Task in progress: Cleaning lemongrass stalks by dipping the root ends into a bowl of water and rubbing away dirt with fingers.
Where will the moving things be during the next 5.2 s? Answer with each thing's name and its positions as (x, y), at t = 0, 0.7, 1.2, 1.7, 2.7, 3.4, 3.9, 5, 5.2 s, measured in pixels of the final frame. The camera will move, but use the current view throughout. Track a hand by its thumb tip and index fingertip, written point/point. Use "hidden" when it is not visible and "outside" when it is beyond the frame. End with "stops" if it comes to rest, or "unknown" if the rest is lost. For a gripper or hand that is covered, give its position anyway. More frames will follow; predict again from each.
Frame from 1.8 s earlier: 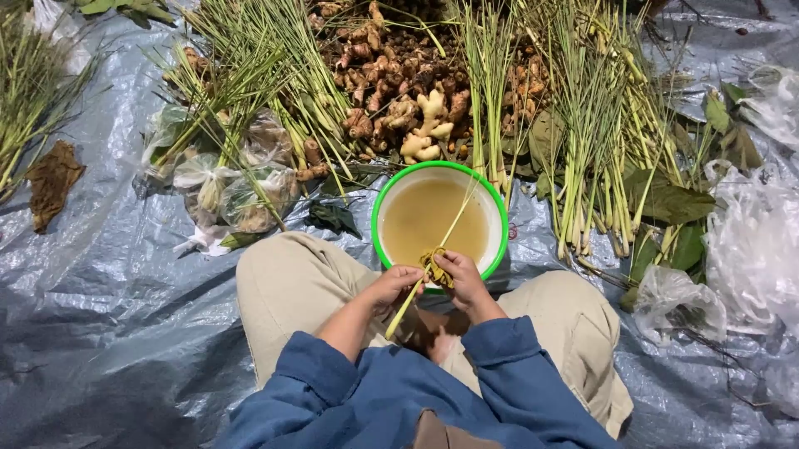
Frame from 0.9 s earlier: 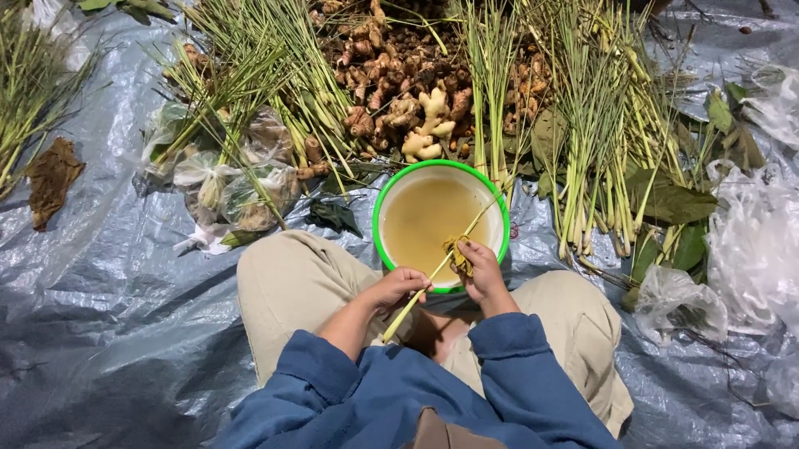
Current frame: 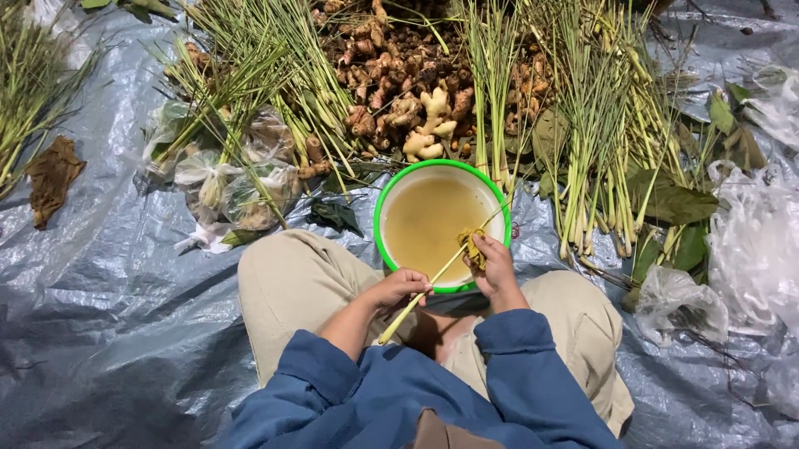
single lemongrass stalk: (443, 269) (442, 272) (415, 279) (411, 282) (415, 286) (420, 287) (422, 290) (430, 295) (431, 296)
crumpled yellow cloth: (473, 249) (482, 247) (459, 254) (442, 262) (456, 256) (485, 245) (496, 242) (540, 236) (543, 235)
left hand: (430, 285)/(426, 290) (431, 284)/(428, 290) (417, 269)/(420, 280) (420, 265)/(421, 275) (425, 274)/(423, 279) (428, 283)/(426, 286) (431, 286)/(427, 289) (433, 294)/(428, 299) (434, 295)/(429, 299)
right hand: (476, 233)/(472, 237) (486, 228)/(483, 234) (461, 237)/(460, 244) (444, 250)/(441, 251) (457, 243)/(453, 245) (488, 228)/(486, 233) (501, 226)/(498, 229) (550, 223)/(548, 227) (554, 223)/(552, 226)

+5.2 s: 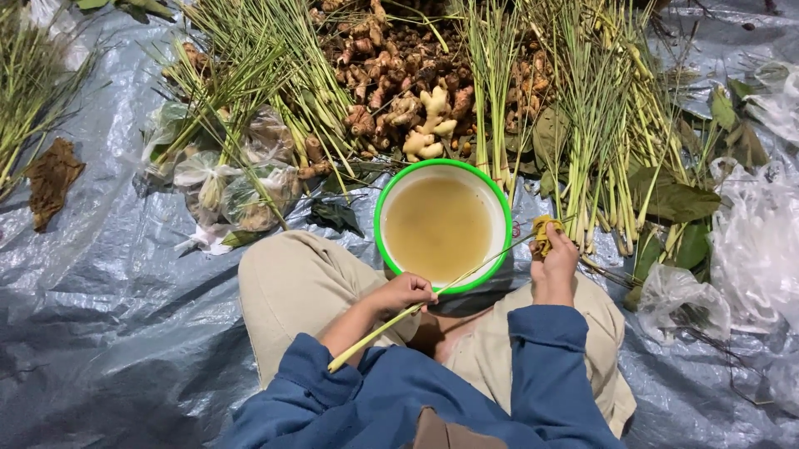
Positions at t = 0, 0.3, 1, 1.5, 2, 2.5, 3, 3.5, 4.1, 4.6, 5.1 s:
single lemongrass stalk: (432, 296) (432, 297) (433, 299) (435, 299) (408, 277) (409, 277) (427, 271) (453, 256) (439, 242) (444, 242) (452, 243)
crumpled yellow cloth: (544, 234) (548, 235) (566, 236) (584, 240) (516, 235) (437, 266) (454, 256) (475, 248) (428, 267) (434, 264) (448, 256)
left hand: (435, 295)/(430, 299) (436, 298)/(430, 302) (436, 302)/(432, 305) (435, 300)/(431, 304) (415, 260)/(422, 264) (414, 259)/(419, 262) (424, 270)/(425, 277) (427, 275)/(429, 285) (420, 265)/(424, 273) (424, 267)/(428, 274) (427, 272)/(429, 280)
right hand: (555, 222)/(553, 225) (559, 221)/(556, 226) (580, 223)/(575, 230) (607, 232)/(598, 237) (539, 222)/(528, 220) (451, 244)/(438, 254) (458, 238)/(454, 242) (486, 229)/(480, 238) (425, 260)/(426, 264) (431, 255)/(432, 259) (448, 245)/(447, 248)

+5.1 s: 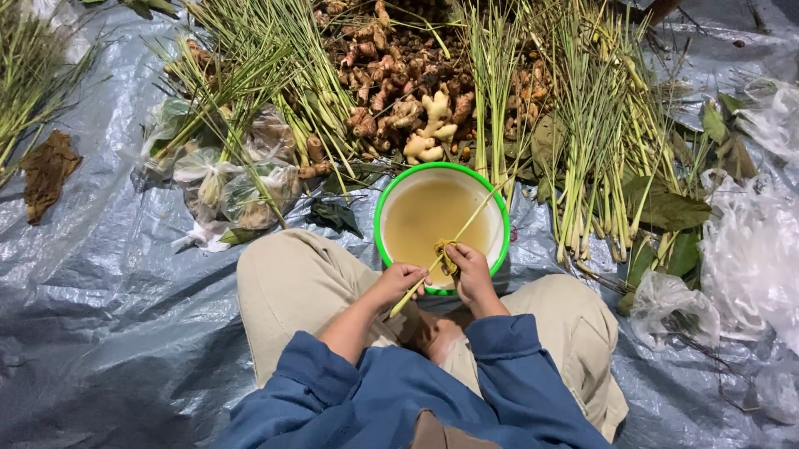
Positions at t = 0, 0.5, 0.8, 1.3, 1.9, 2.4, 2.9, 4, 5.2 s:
single lemongrass stalk: (451, 243) (453, 251) (452, 250) (441, 243) (441, 246) (450, 249) (454, 253) (435, 247) (451, 248)
crumpled yellow cloth: (447, 256) (462, 251) (459, 252) (432, 262) (434, 265) (450, 257) (465, 252) (428, 269) (451, 258)
right hand: (448, 244)/(446, 248) (465, 237)/(463, 240) (462, 237)/(460, 242) (435, 253)/(432, 256) (434, 254)/(433, 257) (452, 243)/(450, 244) (469, 237)/(466, 240) (425, 260)/(427, 267) (451, 245)/(449, 247)

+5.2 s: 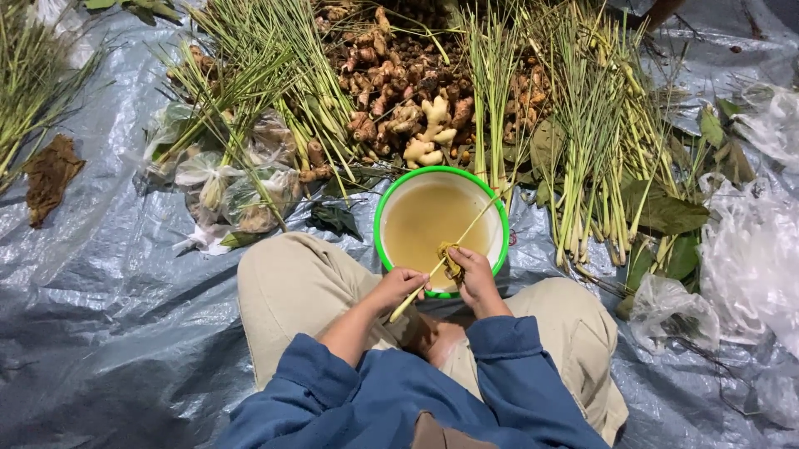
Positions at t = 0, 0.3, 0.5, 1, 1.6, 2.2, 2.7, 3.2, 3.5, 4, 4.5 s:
single lemongrass stalk: (451, 251) (452, 255) (453, 256) (442, 246) (440, 247) (447, 251) (449, 260) (448, 266) (449, 268) (431, 266) (409, 278)
crumpled yellow cloth: (451, 261) (457, 260) (462, 258) (439, 262) (430, 270) (445, 261) (460, 256) (473, 252) (481, 251) (469, 254) (438, 266)
left hand: (427, 276)/(427, 287) (429, 280)/(429, 290) (430, 281)/(430, 291) (421, 271)/(425, 283) (422, 271)/(424, 279) (426, 279)/(426, 287) (429, 286)/(427, 294) (428, 292)/(421, 297) (429, 294)/(420, 297) (412, 263)/(420, 283) (410, 257)/(422, 280)
right hand: (451, 247)/(449, 249) (456, 243)/(454, 247) (461, 241)/(459, 246) (443, 250)/(440, 254) (426, 261)/(428, 268) (445, 250)/(443, 251) (462, 241)/(459, 245) (476, 235)/(473, 240) (486, 233)/(482, 239) (475, 238)/(471, 239) (443, 255)/(443, 257)

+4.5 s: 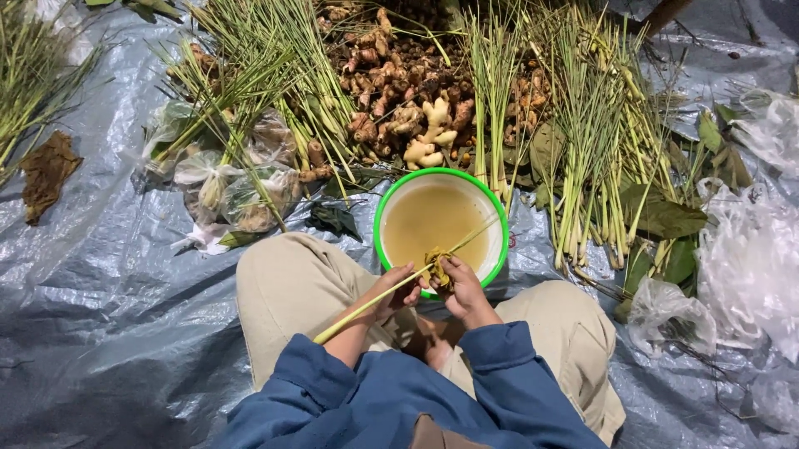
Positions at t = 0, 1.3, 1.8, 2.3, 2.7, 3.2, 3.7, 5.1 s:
crumpled yellow cloth: (438, 268) (436, 273) (446, 268) (453, 266) (456, 263) (481, 255) (490, 251) (527, 247)
left hand: (410, 259)/(422, 282) (422, 275)/(421, 287) (423, 278)/(420, 288) (423, 279)/(420, 290) (424, 280)/(421, 291) (425, 285)/(421, 295) (419, 270)/(415, 283) (405, 263)/(399, 275)
right hand: (443, 256)/(443, 259) (436, 258)/(437, 264) (447, 253)/(447, 260) (452, 248)/(452, 256) (458, 246)/(458, 253) (485, 238)/(484, 244) (496, 234)/(493, 240) (538, 232)/(532, 234)

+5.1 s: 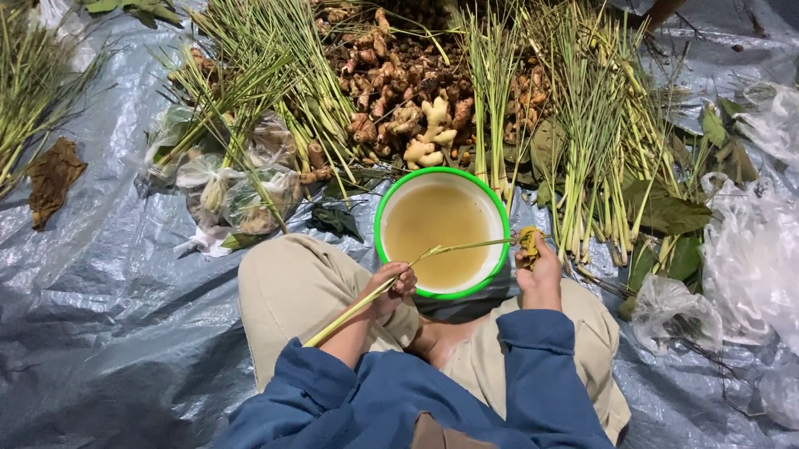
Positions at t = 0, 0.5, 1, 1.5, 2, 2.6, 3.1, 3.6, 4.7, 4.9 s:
single lemongrass stalk: (399, 274) (399, 275) (399, 274) (391, 264) (374, 226) (402, 211) (400, 283) (415, 292) stops
crumpled yellow cloth: (529, 246) (535, 246) (542, 246) (543, 249) (526, 249) (511, 246) (460, 255) (457, 258) (432, 270) (428, 273)
left hand: (406, 263)/(400, 275) (404, 261)/(400, 273) (404, 261)/(400, 273) (389, 246)/(399, 254) (372, 198)/(385, 206) (400, 206)/(403, 210) (436, 263)/(438, 259) (416, 260)/(428, 271) (426, 275)/(422, 285) (420, 278)/(417, 289)
right hand: (540, 230)/(534, 233) (548, 232)/(543, 236) (558, 234)/(550, 238) (559, 236)/(551, 240) (542, 235)/(535, 242) (524, 231)/(519, 237) (475, 238)/(464, 242) (466, 242)/(461, 251) (432, 260)/(431, 267) (430, 261)/(427, 267)

